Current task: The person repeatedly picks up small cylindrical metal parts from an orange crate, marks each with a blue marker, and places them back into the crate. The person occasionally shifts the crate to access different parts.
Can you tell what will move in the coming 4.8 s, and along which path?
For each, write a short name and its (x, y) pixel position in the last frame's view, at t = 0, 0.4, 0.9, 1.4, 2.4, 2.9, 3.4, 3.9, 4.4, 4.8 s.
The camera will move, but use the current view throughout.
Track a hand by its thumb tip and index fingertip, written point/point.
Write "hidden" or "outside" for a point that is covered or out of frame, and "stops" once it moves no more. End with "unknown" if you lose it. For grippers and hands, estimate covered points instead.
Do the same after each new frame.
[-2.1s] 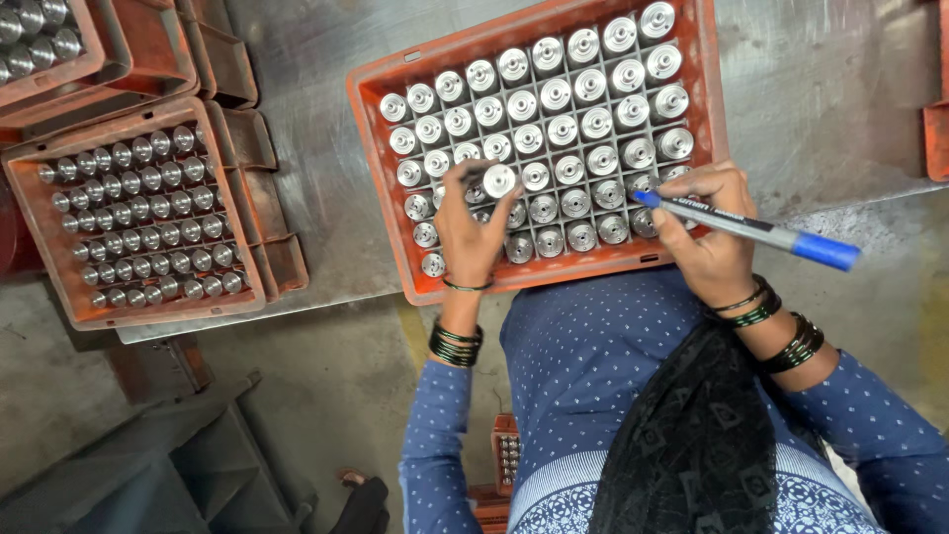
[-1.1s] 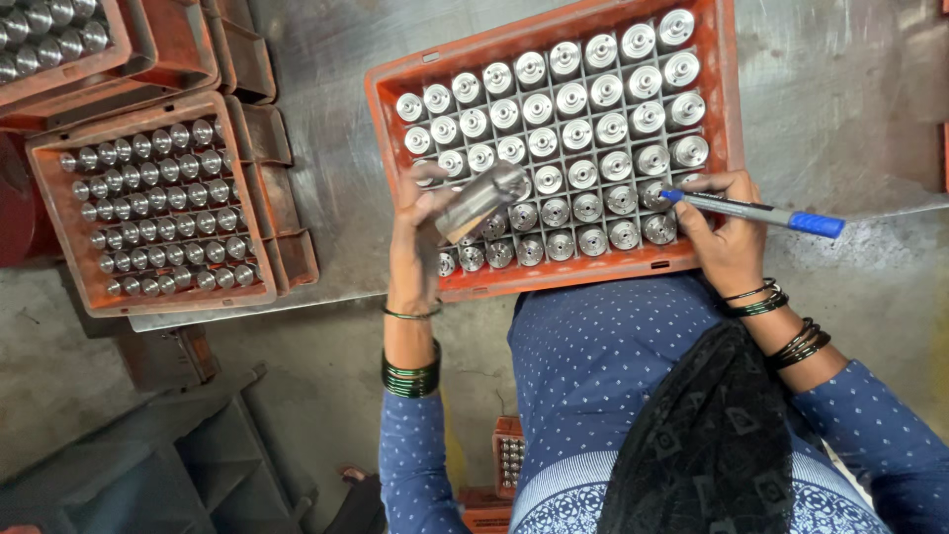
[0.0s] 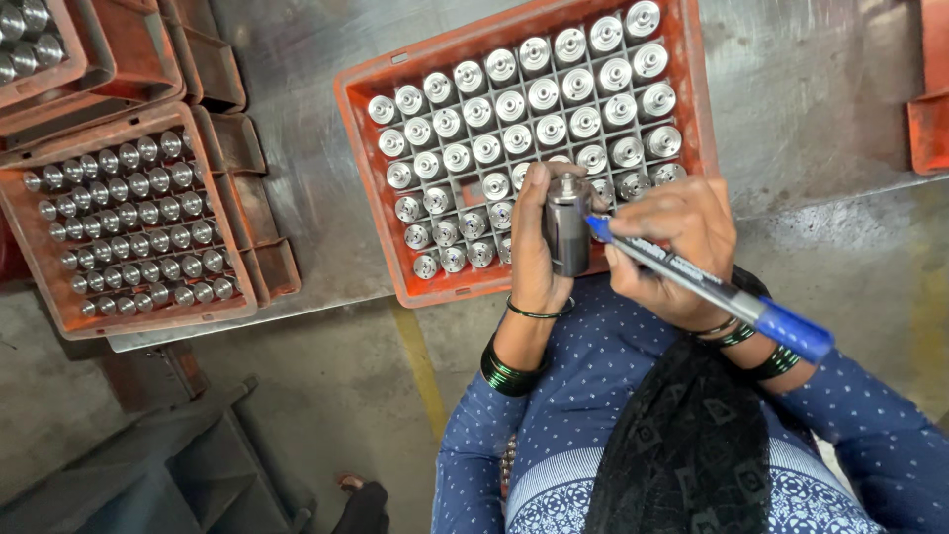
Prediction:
blue marker: (709, 286) (693, 290) (723, 224) (719, 204) (756, 222) (686, 285) (710, 251) (764, 202) (739, 191) (732, 193)
cylindrical metal part: (568, 227) (568, 225) (445, 195) (455, 193) stops
cylindrical metal part: (437, 200) (437, 200) (439, 199) (441, 199) (553, 188) (558, 208) (566, 209) (435, 187) (440, 198) (440, 198)
left hand: (533, 173)/(577, 174) (527, 171)/(565, 183) (460, 193)/(424, 179) (455, 212)/(425, 177) (516, 148)/(573, 137) (536, 159)/(573, 153) (525, 157)/(574, 158) (439, 181)/(405, 168) (425, 221)/(399, 187) (419, 200)/(411, 178)
right hand: (608, 247)/(625, 236) (605, 249)/(620, 237) (639, 205)/(663, 189) (653, 199)/(670, 187) (658, 212)/(680, 195) (601, 239)/(612, 225) (608, 224)/(627, 208) (667, 193)/(689, 174) (666, 194)/(680, 180) (656, 198)/(672, 181)

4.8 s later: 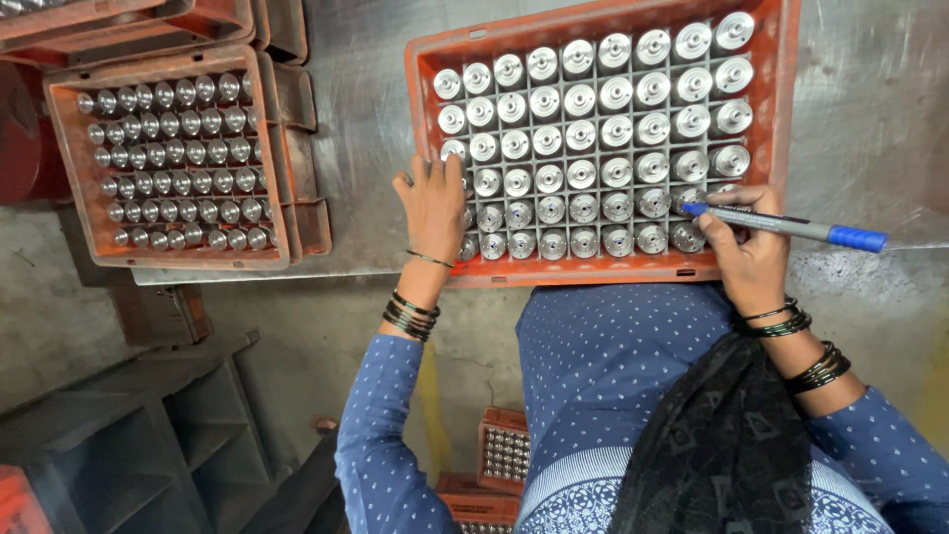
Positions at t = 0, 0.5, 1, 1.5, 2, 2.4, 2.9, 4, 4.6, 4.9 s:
blue marker: (784, 224) (779, 236) (763, 277) (734, 313) (751, 308) (764, 272) (762, 259) (732, 321) (742, 295) (713, 272)
cylindrical metal part: (463, 184) (518, 192) (603, 223) (606, 218) (581, 218) (460, 197) (457, 187) stops
cylindrical metal part: (467, 217) (467, 217) (467, 217) (467, 217) (467, 217) (467, 217) (468, 217) (612, 221) (612, 223) (547, 215)
left hand: (461, 182)/(458, 158) (478, 151)/(529, 137) (584, 177)/(623, 184) (581, 164)/(623, 170) (563, 174)/(578, 175) (472, 201)/(458, 179) (463, 222)/(465, 192) (589, 181)/(619, 179) (573, 170)/(622, 174) (548, 200)/(529, 180)
right hand: (704, 217)/(723, 203) (696, 226)/(713, 211) (654, 237)/(676, 223) (647, 260)/(665, 248) (656, 268)/(676, 256) (671, 250)/(699, 236) (668, 246)/(696, 231) (641, 261)/(658, 247) (650, 250)/(665, 241) (624, 238)/(642, 219)

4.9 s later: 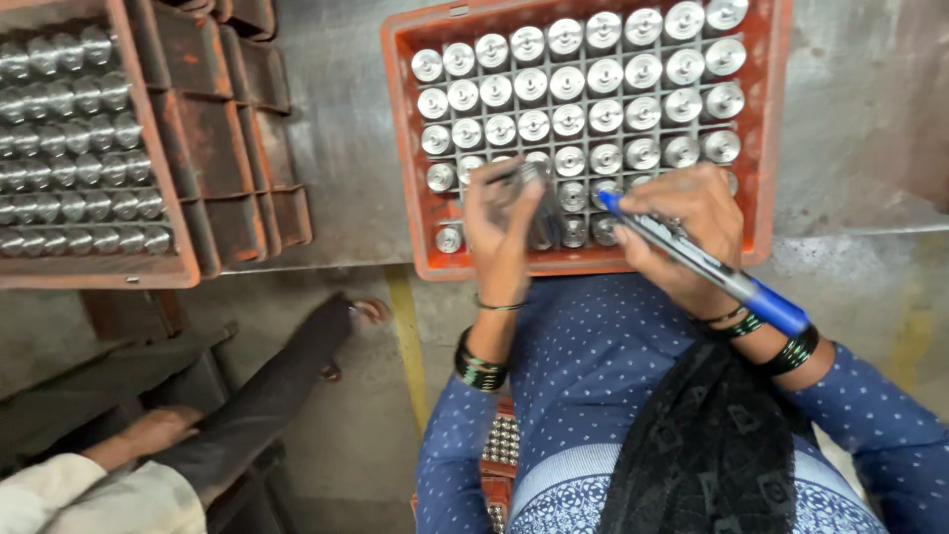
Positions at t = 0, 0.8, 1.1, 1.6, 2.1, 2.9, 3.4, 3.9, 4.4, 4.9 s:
blue marker: (703, 261) (508, 208) (586, 268) (750, 306) (740, 320) (633, 234) (534, 211) (605, 263) (722, 292) (722, 292)
cylindrical metal part: (534, 203) (450, 207) stops
cylindrical metal part: (477, 206) (479, 204) (494, 230) (593, 230) (605, 237) (478, 203) stops
cylindrical metal part: (505, 202) (505, 202) (505, 202) (505, 202) (505, 202) (505, 202) (509, 200) (516, 224) (576, 235) (582, 239)
left hand: (535, 188)/(514, 167) (456, 208)/(432, 188) (449, 205)/(492, 188) (569, 186)/(600, 185) (566, 177)/(614, 184) (494, 215)/(462, 198) (496, 209)/(477, 187) (480, 181)/(529, 175) (557, 191)/(591, 189) (545, 185)/(593, 188)
right hand: (613, 227)/(632, 208) (498, 227)/(481, 196) (547, 292)/(554, 255) (642, 257)/(661, 239) (636, 274)/(660, 259) (576, 227)/(581, 201) (530, 203)/(509, 197) (558, 290)/(575, 238) (627, 259)/(640, 240) (621, 260)/(636, 248)

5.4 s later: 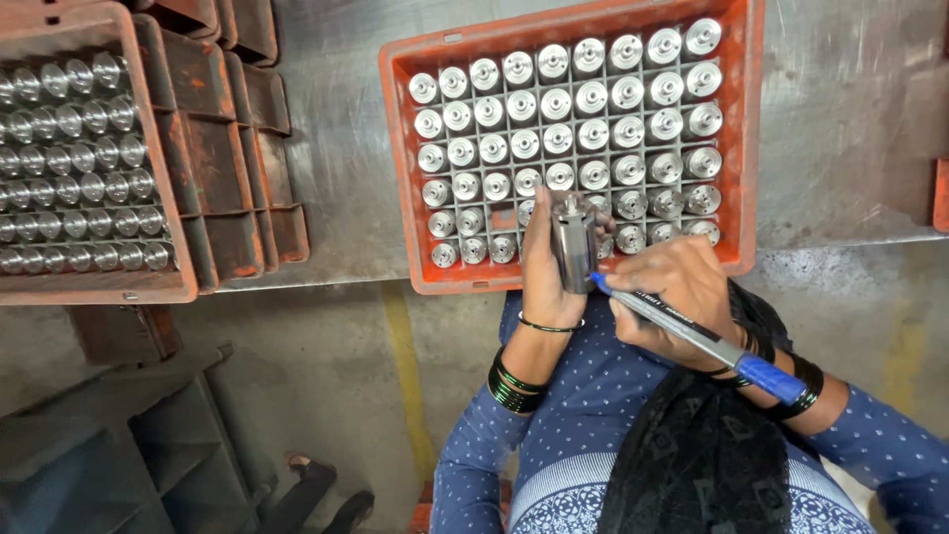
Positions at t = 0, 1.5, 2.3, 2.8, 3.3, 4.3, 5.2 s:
blue marker: (697, 335) (725, 244) (767, 214) (791, 197) (758, 285) (726, 314) (585, 225)
cylindrical metal part: (574, 246) (598, 230) hidden hidden hidden hidden hidden
cylindrical metal part: (526, 214) (526, 214) (533, 215) (483, 215) (558, 228) (580, 244) (496, 220)
left hand: (535, 194)/(579, 200) (579, 193)/(605, 184) (526, 226)/(541, 204) (448, 184)/(504, 182) (514, 180)/(583, 182) (536, 184)/(588, 194) (497, 232)/(489, 211)
right hand: (614, 282)/(624, 269) (663, 227)/(683, 200) unknown

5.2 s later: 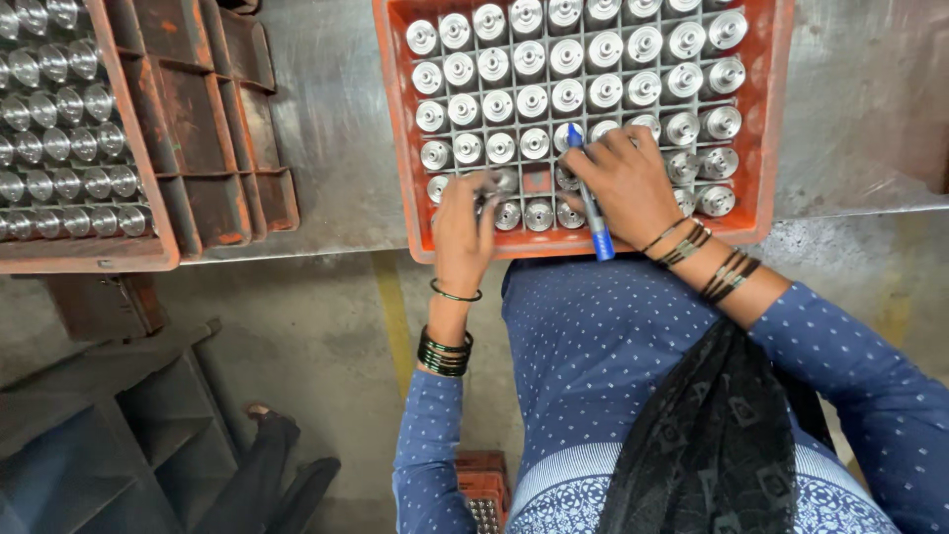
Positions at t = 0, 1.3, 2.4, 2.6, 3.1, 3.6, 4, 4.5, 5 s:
blue marker: (590, 193) (722, 305) (636, 194) (616, 185) (726, 272) (773, 281) (735, 301) (740, 269) (748, 202)
cylindrical metal part: (569, 178) (590, 217) (531, 196) (535, 180) stops
cylindrical metal part: hidden hidden (604, 173) (601, 172) (594, 204) (606, 198) (606, 202) (594, 212) (573, 184)
left hand: (497, 200)/(490, 177) (564, 169)/(599, 173) (539, 216)/(533, 182) (562, 182)/(539, 158) (560, 154)/(619, 155) (580, 159)/(594, 151) (579, 161)/(604, 155) (560, 156)/(600, 164) (586, 198)/(561, 171)
right hand: (565, 198)/(574, 165) (624, 256)/(645, 241) (603, 194)/(617, 165) (587, 197)/(602, 154) (641, 274)/(689, 212) (666, 237)/(686, 219) (639, 249)/(657, 235) (641, 232)/(656, 219) (689, 164)/(710, 145)

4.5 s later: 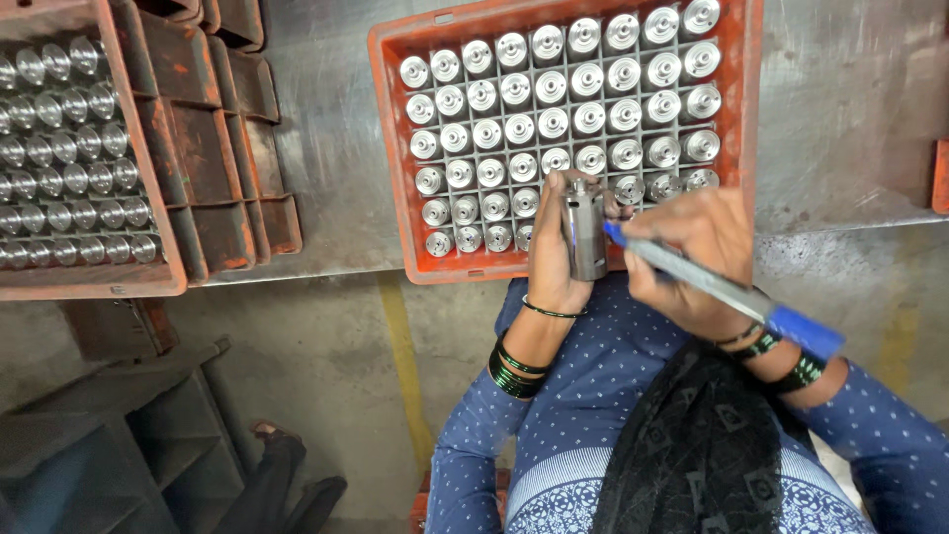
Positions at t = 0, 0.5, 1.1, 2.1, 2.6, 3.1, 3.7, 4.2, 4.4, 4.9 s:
blue marker: (722, 286) (731, 221) (672, 203) (765, 293) (744, 302) (739, 328) (819, 271) (817, 244) (823, 239) (810, 236)
cylindrical metal part: (584, 231) (563, 205) hidden hidden (556, 197) stops
cylindrical metal part: (629, 190) (629, 190) (633, 190) (616, 226) (611, 232) (606, 230) (609, 234) (625, 203) (630, 217) (630, 221)
left hand: (550, 179)/(589, 185) (576, 218)/(552, 192) (560, 182)/(554, 161) (609, 189)/(604, 178) (591, 181)/(630, 178) (577, 173)/(612, 180) (589, 174)/(621, 185) (606, 168)/(615, 146) (608, 181)/(630, 161) (607, 186)/(639, 161)
right hand: (627, 252)/(639, 239) (673, 184)/(692, 167) (617, 219)/(649, 173) (659, 243)/(679, 231) (649, 256)/(665, 241) (646, 274)/(664, 262) (700, 239)/(733, 219) (755, 202)/(787, 178) (764, 195)/(793, 171) (749, 193)/(773, 181)

